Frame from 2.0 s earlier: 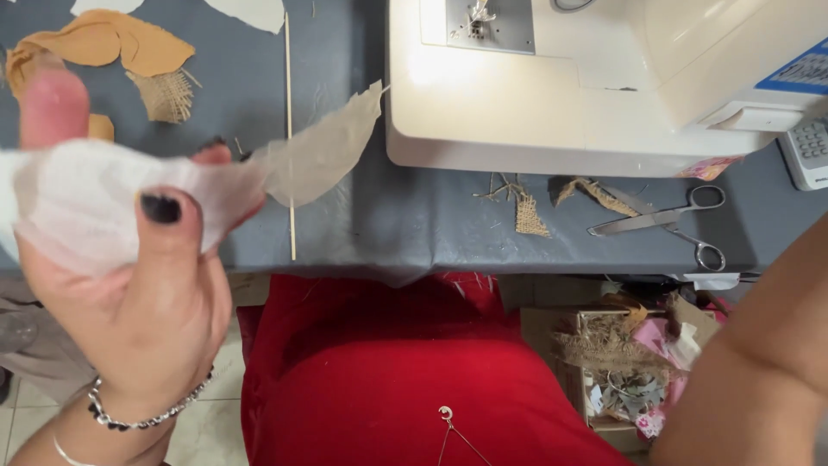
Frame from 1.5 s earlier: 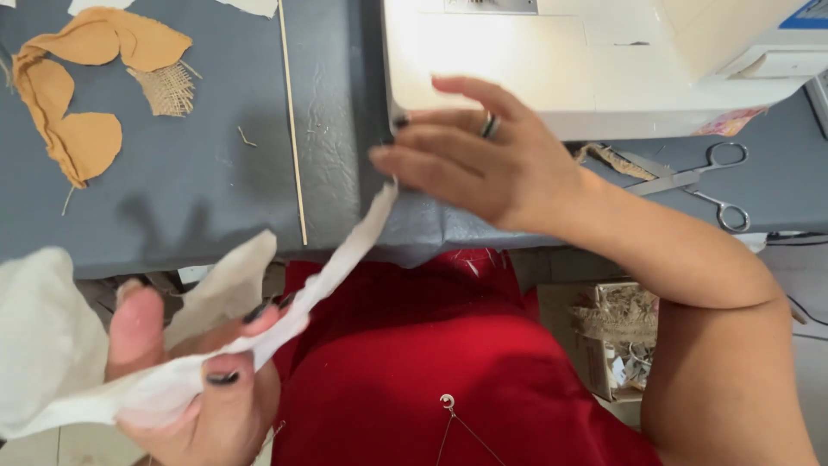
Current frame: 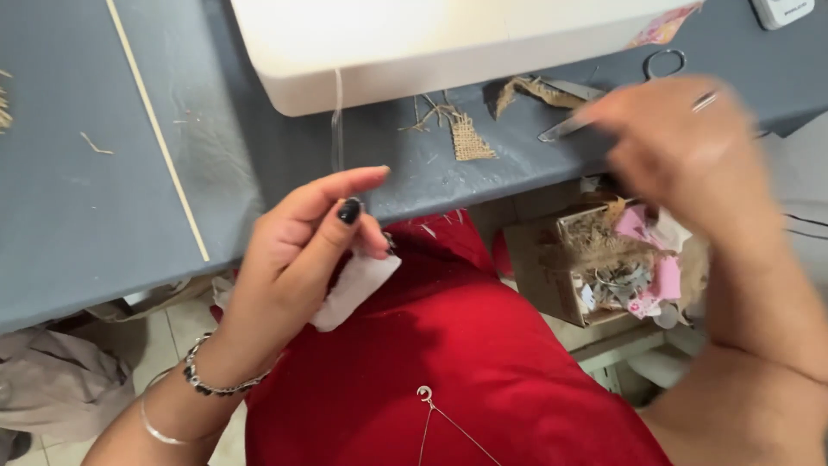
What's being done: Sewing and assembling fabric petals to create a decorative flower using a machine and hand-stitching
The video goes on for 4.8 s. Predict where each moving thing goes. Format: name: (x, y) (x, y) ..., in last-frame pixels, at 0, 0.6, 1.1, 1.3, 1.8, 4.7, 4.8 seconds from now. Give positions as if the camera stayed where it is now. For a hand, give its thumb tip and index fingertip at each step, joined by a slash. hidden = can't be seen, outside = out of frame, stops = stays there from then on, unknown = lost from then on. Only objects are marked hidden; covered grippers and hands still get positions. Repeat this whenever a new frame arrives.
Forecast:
white fabric petal chain: (354, 287) (317, 299) (304, 309) (310, 306) (318, 304) (317, 89) (328, 100)
metal scissors: (598, 106) (620, 113) (710, 91) (733, 82) (433, 176) (659, 97) (659, 97)
long burlap strip: (537, 91) (537, 91) (564, 98) stops
left hand: (352, 211)/(381, 176) (311, 236)/(339, 205) (304, 231)/(338, 217) (308, 238)/(340, 218) (308, 248)/(342, 232) outside (45, 193)/(33, 191)
right hand: (610, 142)/(580, 111) (685, 120)/(663, 78) (748, 154)/(777, 56) (777, 166)/(801, 60) (538, 219)/(526, 195) (546, 185)/(539, 148) (565, 151)/(577, 141)

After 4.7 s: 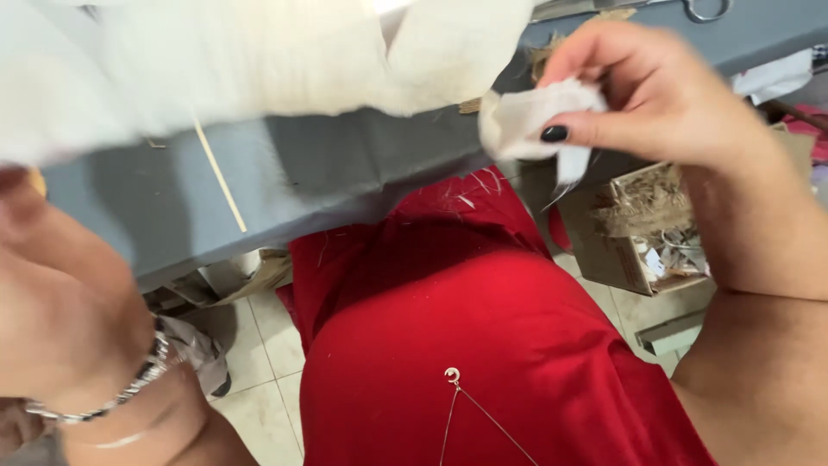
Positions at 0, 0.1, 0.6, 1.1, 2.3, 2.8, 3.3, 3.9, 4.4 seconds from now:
white fabric petal chain: (304, 58) (317, 68) (387, 134) (373, 136) (391, 87) (388, 99) (383, 117) (387, 108) (392, 103)
left hand: (11, 207)/(63, 206) (105, 179)/(98, 178) (225, 186)/(152, 173) (443, 149)/(459, 136) (476, 120)/(494, 112) (514, 75)/(517, 88) (513, 83)/(540, 70) (516, 73)/(523, 76) (526, 74)/(526, 78)
right hand: (559, 127)/(548, 89) (578, 87)/(591, 74) (569, 159)/(576, 87) (556, 126)/(570, 100) (577, 115)/(574, 121) (623, 102)/(609, 112) (612, 90)/(619, 75) (603, 195)/(599, 177) (693, 184)/(707, 189)

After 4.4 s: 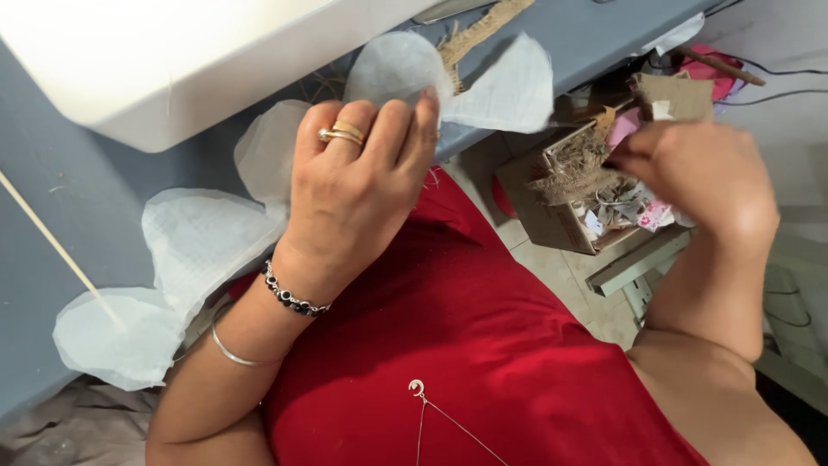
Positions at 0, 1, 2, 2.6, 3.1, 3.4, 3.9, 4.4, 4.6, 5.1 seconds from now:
white fabric petal chain: (269, 158) (262, 159) (292, 168) (271, 169) (272, 170) (285, 160) (126, 194) (147, 143) (135, 146) (235, 181)
long burlap strip: (481, 28) (481, 28) (481, 28) (481, 28) (481, 28) (481, 28) (507, 8) (325, 164) (329, 175) (567, 107)
left hand: (420, 99)/(421, 104) (429, 113)/(439, 114) (491, 102)/(505, 108) (494, 106)/(490, 110) (493, 102)/(486, 110) (502, 168)/(515, 163) (131, 257)/(48, 278) (81, 194)/outside (106, 196)/(81, 255) (442, 140)/(442, 146)
right hand: (613, 161)/(626, 162) (511, 90)/(527, 100) (536, 107)/(518, 108) (621, 74)/(606, 84) (765, 44)/(742, 48) (659, 27)/(667, 21) (409, 114)/(426, 45) (327, 201)/(297, 124) (334, 177)/(295, 143) (568, 61)/(549, 81)

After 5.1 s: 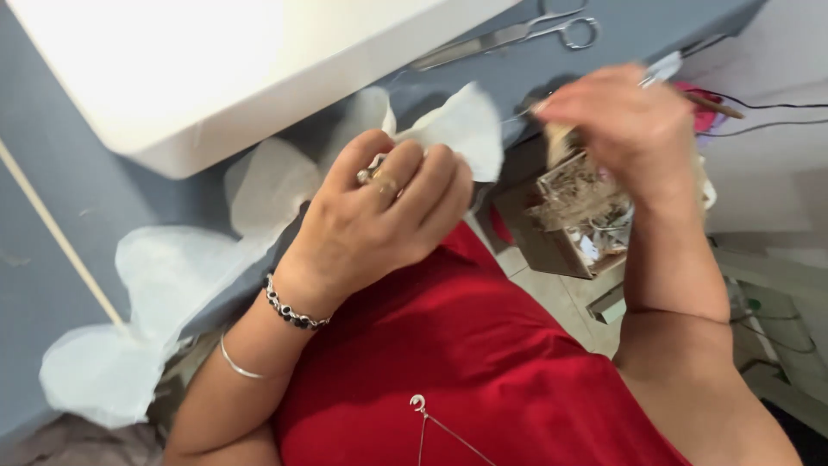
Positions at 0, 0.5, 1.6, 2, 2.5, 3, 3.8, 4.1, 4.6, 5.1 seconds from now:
white fabric petal chain: (269, 194) (261, 199) (265, 203) (269, 204) (296, 188) (315, 177) (423, 150) (354, 157) (333, 174) (322, 197)
left hand: (448, 160)/(448, 166) (427, 142)/(438, 149) (425, 153)/(448, 146) (464, 193)/(452, 131) (436, 174)/(469, 141) (427, 282)/(439, 257) (233, 291)/(239, 272) (213, 280)/(223, 256) (194, 374)/(204, 360) (148, 419)/(155, 414)
right hand: (558, 96)/(541, 113) outside (564, 54)/(569, 69) (485, 190)/(508, 132) (570, 49)/(575, 57) (434, 145)/(415, 109) (540, 97)/(505, 102) (384, 228)/(346, 248) (267, 280)/(247, 249) (255, 300)/(233, 286)

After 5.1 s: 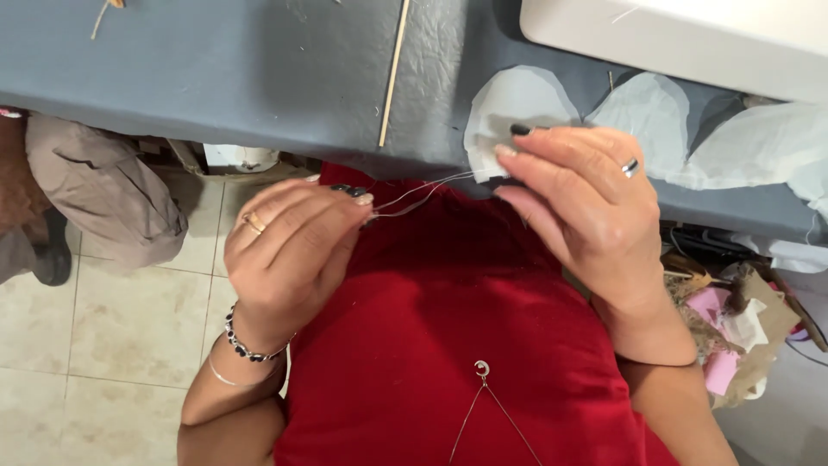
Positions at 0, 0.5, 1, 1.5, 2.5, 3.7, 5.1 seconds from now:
white fabric petal chain: (737, 149) (667, 141) (667, 146) (673, 150) (665, 148) (670, 140) (707, 132)
left hand: (356, 208)/(362, 208) (350, 237)/(355, 229) (351, 259)/(334, 250) (372, 206)/(357, 184) (323, 198)/(324, 214) (411, 213)/(397, 183) (539, 161)/(523, 173)
right hand: (500, 182)/(505, 157) (456, 176)/(460, 165) (486, 161)/(471, 167) (492, 162)/(480, 165) (451, 189)/(465, 160) (539, 154)/(533, 152) (485, 331)/(480, 322)

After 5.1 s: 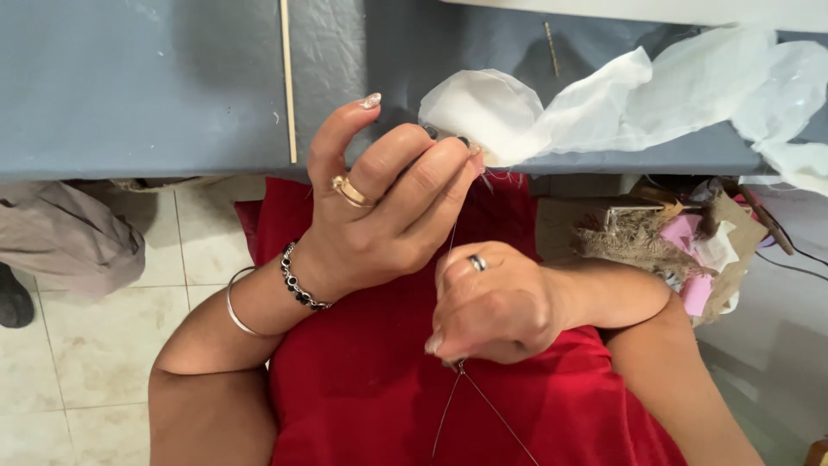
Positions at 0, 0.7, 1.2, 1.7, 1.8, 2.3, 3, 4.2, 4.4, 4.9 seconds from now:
white fabric petal chain: (660, 97) (689, 96) (576, 116) (514, 152) (502, 149) (542, 304) (596, 249) (548, 184) (530, 178) (566, 203)
left hand: (474, 153)/(460, 169) (415, 155)/(435, 141) (461, 184)/(482, 169) (509, 231)/(526, 230) (530, 250)/(536, 264) (695, 313)/(690, 296) unknown
right hand: (445, 351)/(438, 343) (440, 352)/(427, 338) (428, 337)/(417, 327) (490, 215)/(531, 170) (501, 236)/(521, 168) (540, 184)/(565, 155) (542, 121)/(563, 126) (533, 176)/(541, 151) (544, 186)/(541, 177) (559, 211)/(559, 179)

